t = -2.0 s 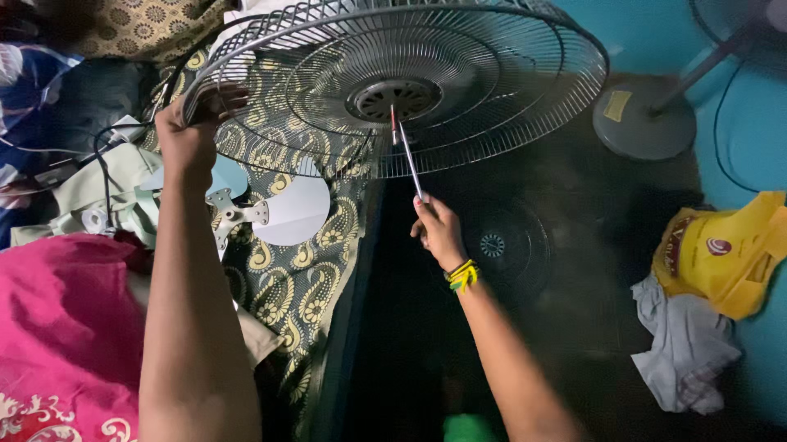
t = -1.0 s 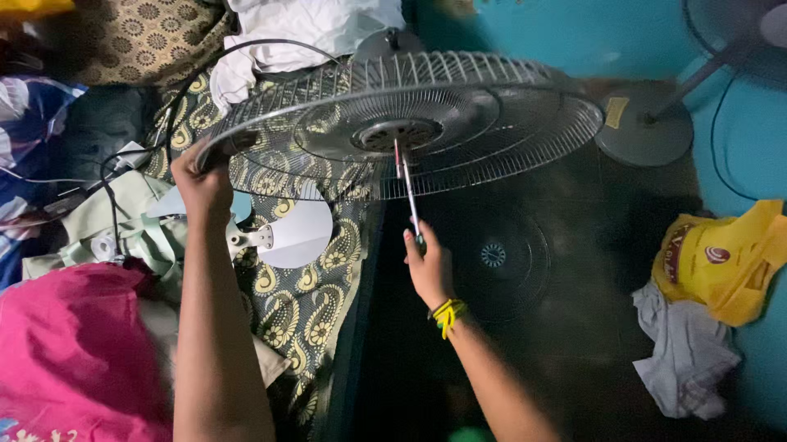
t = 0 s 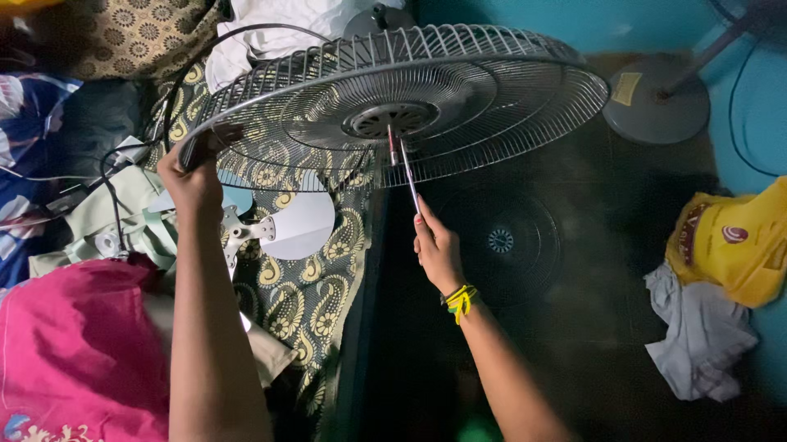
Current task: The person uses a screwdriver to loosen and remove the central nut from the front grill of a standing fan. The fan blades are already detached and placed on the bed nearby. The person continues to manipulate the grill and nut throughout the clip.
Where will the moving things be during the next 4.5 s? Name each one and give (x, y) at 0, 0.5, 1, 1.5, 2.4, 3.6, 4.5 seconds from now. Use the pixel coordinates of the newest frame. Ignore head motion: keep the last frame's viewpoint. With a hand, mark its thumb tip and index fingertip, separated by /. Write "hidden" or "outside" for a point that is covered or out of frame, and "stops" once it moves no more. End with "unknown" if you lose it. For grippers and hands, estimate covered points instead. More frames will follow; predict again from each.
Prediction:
left hand: (210, 148)/(219, 138) (211, 150)/(217, 144) (215, 148)/(221, 144) (212, 149)/(219, 143) (216, 149)/(221, 144) (216, 151)/(220, 155) (224, 146)/(227, 138)
right hand: (415, 219)/(415, 197) (415, 219)/(415, 196) (430, 215)/(406, 226) stops

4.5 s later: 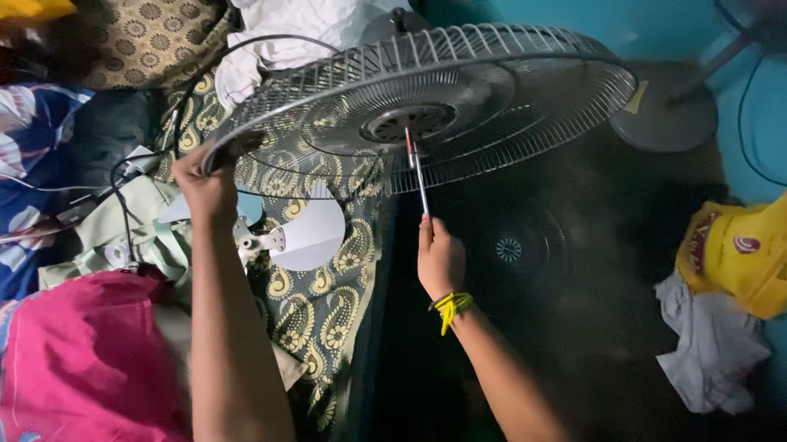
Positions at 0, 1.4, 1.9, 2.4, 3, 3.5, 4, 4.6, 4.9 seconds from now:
green-handled screwdriver: (425, 205) (434, 209) (436, 208) (436, 205) (445, 204) (438, 203) (437, 201) (437, 207) (446, 204)
left hand: (234, 150)/(237, 142) (460, 278)/(450, 263) (467, 279)/(462, 269) (295, 128)/(272, 51) (317, 112)/(301, 55) (325, 117)/(315, 63) (325, 117)/(311, 62) (327, 133)/(304, 64) (324, 130)/(303, 63)
right hand: (423, 218)/(420, 226) (428, 228)/(442, 234) (433, 227)/(441, 217) (443, 223)/(444, 203) (443, 229)/(448, 207) (437, 222)/(438, 203) (438, 223)/(440, 206) (434, 222)/(433, 239) (441, 219)/(461, 222)

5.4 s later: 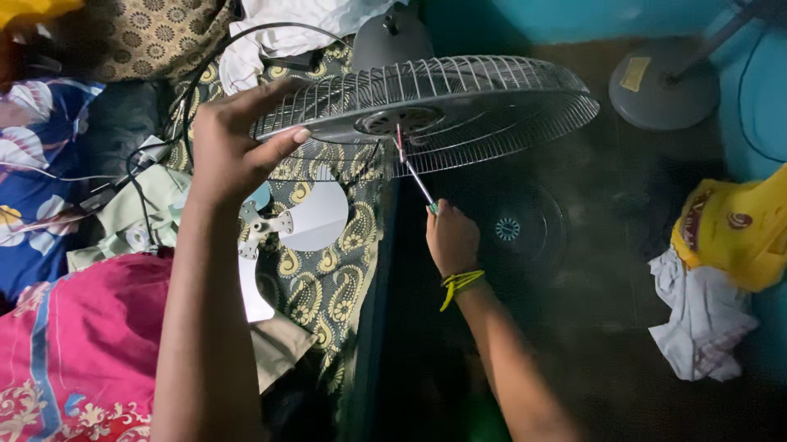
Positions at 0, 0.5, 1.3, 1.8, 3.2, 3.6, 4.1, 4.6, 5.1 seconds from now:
right hand: (428, 207)/(440, 212) (431, 213)/(434, 206) (432, 211)/(437, 198) (433, 211)/(438, 197) (433, 211)/(436, 197) (433, 211)/(437, 196) (434, 207)/(431, 229) (416, 219)/(418, 228) (425, 209)/(441, 202)

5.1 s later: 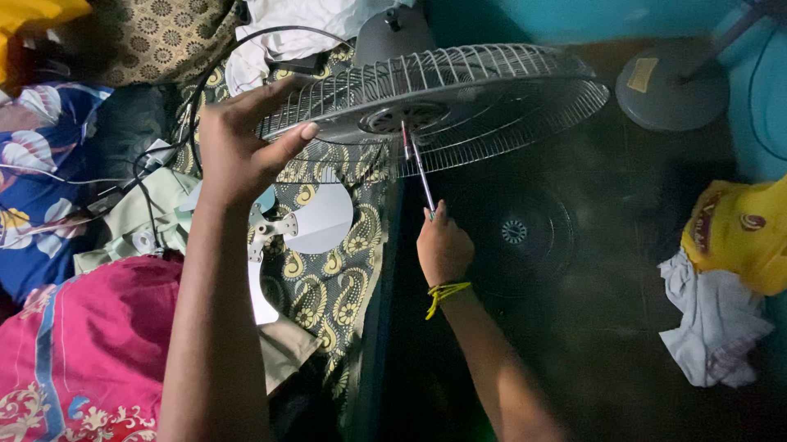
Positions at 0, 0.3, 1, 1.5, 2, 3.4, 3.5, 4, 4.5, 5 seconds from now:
left hand: (317, 128)/(296, 78) (315, 133)/(292, 84) (314, 138)/(292, 88) (317, 139)/(293, 90) (320, 143)/(296, 90) (313, 143)/(292, 93) (317, 146)/(297, 96) (323, 145)/(297, 92) (326, 152)/(303, 96) (326, 145)/(298, 94)
right hand: (427, 211)/(443, 205) (428, 214)/(434, 232) (441, 200)/(438, 229) (435, 217)/(445, 228) (430, 213)/(419, 216) (448, 217)/(458, 226) (439, 212)/(447, 221) (436, 215)/(449, 238) (431, 216)/(449, 240) (435, 210)/(419, 222)

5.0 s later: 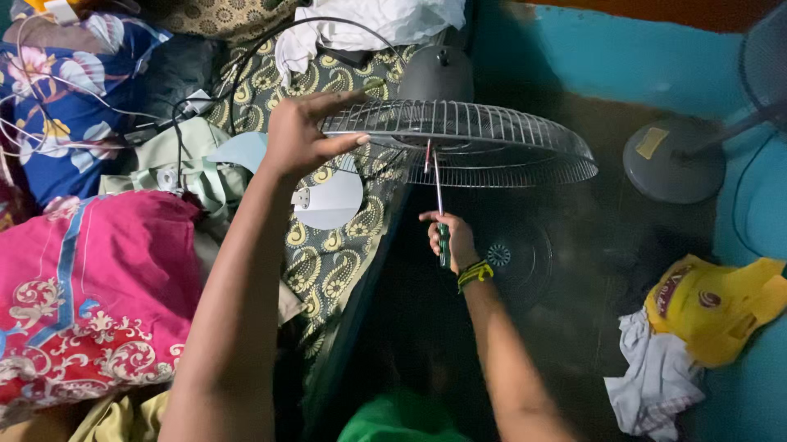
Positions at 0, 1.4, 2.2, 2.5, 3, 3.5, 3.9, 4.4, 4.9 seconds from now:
left hand: (371, 144)/(357, 96) (451, 267)/(438, 251) (444, 254)/(441, 249) (444, 254)/(434, 246) (439, 249)/(442, 250) (433, 250)/(434, 245) (443, 256)/(435, 245) (436, 251)/(425, 241) (430, 250)/(429, 244)
right hand: (440, 213)/(424, 220) (446, 217)/(441, 225) (433, 229)/(438, 219) (434, 229)/(435, 216) (429, 231)/(428, 215) (427, 226)/(427, 208) (425, 230)/(440, 210) (417, 232)/(431, 224) (423, 227)/(422, 209)

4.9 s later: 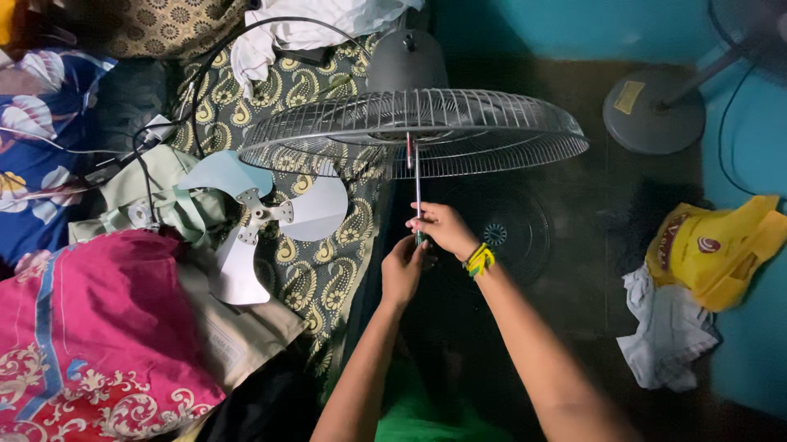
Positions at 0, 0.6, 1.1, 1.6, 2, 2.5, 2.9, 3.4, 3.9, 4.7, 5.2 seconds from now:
green-handled screwdriver: (418, 201) (365, 302) (346, 306) (344, 310) (339, 304) (337, 303) (351, 296) (357, 300) stops
left hand: (425, 246)/(422, 239) (372, 337)/(365, 323) (356, 345)/(347, 330) (350, 347)/(343, 334) (343, 342)/(334, 324) (337, 341)/(329, 323) (350, 332)/(343, 317) (354, 329)/(349, 316) (357, 331)/(349, 317) stops
right hand: (413, 222)/(409, 203) (419, 156)/(413, 151) (426, 157)/(420, 153) (422, 160)/(424, 154) (434, 161)/(428, 157) (438, 167)/(439, 161) (447, 163)/(441, 160) (447, 164)/(440, 166) (435, 162)/(432, 159) (431, 152)/(429, 149) (444, 161)/(435, 160)

